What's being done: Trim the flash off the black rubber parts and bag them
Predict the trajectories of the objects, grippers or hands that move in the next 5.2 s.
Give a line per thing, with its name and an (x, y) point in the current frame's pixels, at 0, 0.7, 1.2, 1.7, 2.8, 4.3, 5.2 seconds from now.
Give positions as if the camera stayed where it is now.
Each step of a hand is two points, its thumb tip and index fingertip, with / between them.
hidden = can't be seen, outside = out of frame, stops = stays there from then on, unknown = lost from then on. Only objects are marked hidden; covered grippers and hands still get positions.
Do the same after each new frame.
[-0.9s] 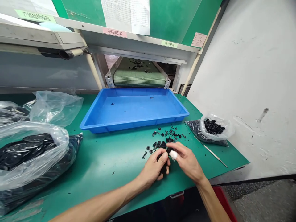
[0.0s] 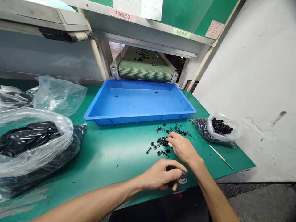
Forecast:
thin metal trimming knife: (221, 157) (221, 157) (221, 157) (221, 157) (197, 143) hidden (185, 177)
stack of large black rubber discs: (177, 176) (171, 164) (172, 167) (167, 160) (39, 135) (27, 139) (27, 139)
small black rubber part: hidden hidden hidden hidden hidden (156, 151) (167, 161)
left hand: (183, 171)/(187, 173) (175, 151)/(176, 160) (179, 156)/(176, 162) (173, 152)/(168, 155) (44, 133)/(56, 130) (158, 152)/(158, 149) (169, 164)/(169, 159)
right hand: (172, 142)/(166, 143) (185, 161)/(174, 157) (182, 159)/(172, 156) (191, 139)/(183, 135) (195, 145)/(190, 140) unknown

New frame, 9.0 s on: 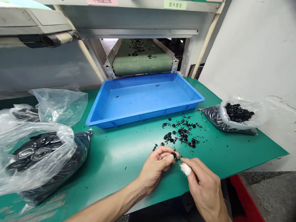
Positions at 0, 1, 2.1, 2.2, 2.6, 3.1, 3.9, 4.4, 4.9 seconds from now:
thin metal trimming knife: (198, 173) (183, 166) (187, 162) (192, 165) (192, 174) (186, 167) (185, 159) (188, 166) (194, 174)
small black rubber part: (174, 155) (167, 151) hidden hidden hidden hidden hidden hidden hidden
small black rubber part: hidden hidden hidden hidden hidden hidden (166, 144) (168, 152) (169, 151)
handful of small black rubber parts: hidden hidden hidden hidden hidden (159, 153) (151, 148) (155, 151) (159, 154)
left hand: (174, 156)/(173, 153) (167, 150)/(167, 150) (168, 150)/(171, 152) (168, 150)/(170, 149) (168, 150)/(170, 148) (169, 152)/(170, 149) (154, 139)/(155, 139) (168, 152)/(170, 148) (171, 154)/(168, 150)
right hand: (190, 167)/(179, 161) (177, 160)/(172, 166) (179, 161)/(166, 149) (182, 162)/(171, 149) (178, 161)/(171, 152) (177, 160)/(170, 160) (171, 147)/(164, 145) (181, 157)/(169, 146) (179, 161)/(172, 155)

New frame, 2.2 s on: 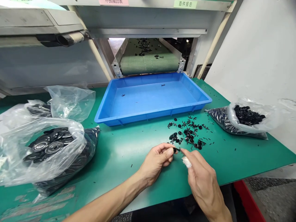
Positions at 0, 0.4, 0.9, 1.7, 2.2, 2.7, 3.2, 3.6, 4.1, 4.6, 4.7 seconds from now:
thin metal trimming knife: (199, 166) (199, 175) (192, 168) (191, 160) (196, 167) (201, 175) (193, 165) (198, 154) (193, 162) (198, 172) (198, 173)
small black rubber part: hidden hidden hidden (171, 143) (175, 152) (176, 151) (174, 149) hidden hidden hidden hidden
handful of small black rubber parts: hidden hidden (165, 153) (157, 148) (161, 150) (165, 153) (165, 151) (165, 148) (164, 150) stops
left hand: (174, 149)/(176, 149) (175, 150)/(176, 148) (176, 152)/(176, 149) (161, 139)/(161, 138) (175, 151)/(177, 148) (178, 154)/(174, 150) (176, 150)/(173, 150) (172, 147)/(173, 145) (173, 148)/(177, 150) (173, 149)/(173, 147) (174, 150)/(174, 146)
right hand: (189, 163)/(177, 150) (185, 162)/(178, 152) (183, 160)/(175, 160) (177, 147)/(170, 145) (188, 158)/(176, 146) (185, 161)/(178, 156) (185, 159)/(180, 163) (184, 142)/(179, 139) (183, 153)/(174, 149) (186, 162)/(178, 154) (185, 162)/(177, 153)

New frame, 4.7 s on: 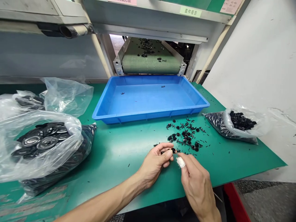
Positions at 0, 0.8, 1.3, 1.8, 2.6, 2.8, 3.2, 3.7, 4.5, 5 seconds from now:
thin metal trimming knife: (196, 173) (192, 158) (188, 151) (193, 161) (194, 167) (194, 167) (195, 171) (198, 176) (193, 179) (196, 155)
left hand: (173, 150)/(173, 146) (167, 144)/(167, 144) (169, 145)/(171, 142) (168, 145)/(166, 146) (171, 147)/(173, 150) (173, 152)/(172, 144) (174, 153)/(172, 149) (175, 154)/(174, 149) (174, 151)/(173, 152) (174, 148)/(170, 150)
right hand: (184, 163)/(176, 154) (179, 146)/(173, 143) (177, 147)/(172, 147) (185, 155)/(175, 147) (187, 161)/(176, 153) (187, 161)/(176, 153) (187, 165)/(176, 155) (187, 166)/(177, 155) (179, 160)/(173, 159) (183, 143)/(176, 138)

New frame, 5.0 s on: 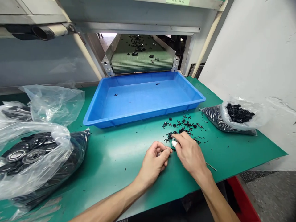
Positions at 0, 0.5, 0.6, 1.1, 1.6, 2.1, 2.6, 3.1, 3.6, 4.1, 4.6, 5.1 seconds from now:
thin metal trimming knife: (194, 154) (190, 148) (190, 152) (192, 163) (197, 175) (196, 178) (200, 159) (197, 154) (190, 140) (194, 156) (197, 170) (197, 173)
small black rubber part: hidden (174, 141) (173, 146) (171, 150) (171, 150) (172, 152) hidden hidden hidden hidden hidden hidden
handful of small black rubber parts: (159, 153) (158, 151) (158, 151) (159, 152) (159, 152) (160, 152) (156, 148) (156, 151) (157, 156) (157, 153) (159, 153) (161, 154)
left hand: (170, 149)/(166, 151) (168, 145)/(170, 147) (168, 145)/(171, 146) (169, 148)/(172, 147) (169, 148)/(171, 148) (172, 151)/(172, 148) (163, 143)/(165, 144) (163, 144)/(163, 144) (162, 140)/(166, 143) (168, 148)/(170, 145) (171, 150)/(172, 147) (174, 154)/(174, 149)
right hand: (180, 142)/(173, 137) (181, 143)/(176, 144) (178, 148)/(174, 151) (185, 157)/(177, 148) (182, 163)/(174, 154) (179, 161)/(173, 155) (188, 149)/(184, 148) (190, 147)/(185, 139) (180, 132)/(176, 133) (184, 149)/(176, 143) (186, 163)/(176, 150) (182, 163)/(176, 150)

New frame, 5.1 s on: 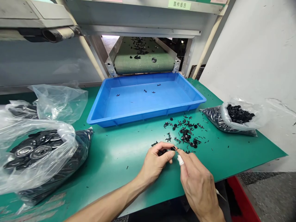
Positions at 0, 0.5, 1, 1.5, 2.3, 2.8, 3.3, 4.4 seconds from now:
thin metal trimming knife: (197, 171) (190, 163) (204, 150) (201, 145) (199, 159) (199, 162) (203, 169) (200, 146)
handful of small black rubber parts: (162, 152) (161, 151) (160, 151) (169, 148) (169, 145) (169, 147) (170, 149) (171, 150)
left hand: (175, 152)/(175, 147) (173, 148)/(172, 146) (165, 139)/(167, 144) (179, 141)/(180, 142) (179, 142)/(181, 139) (180, 143)/(180, 142) (183, 146)/(182, 145) (175, 135)/(176, 143)
right hand: (183, 161)/(177, 149) (182, 156)/(174, 157) (188, 139)/(183, 139) (187, 139)/(184, 141) (193, 153)/(184, 144) (192, 156)/(184, 148) (190, 156)/(183, 150) (191, 138)/(185, 139)

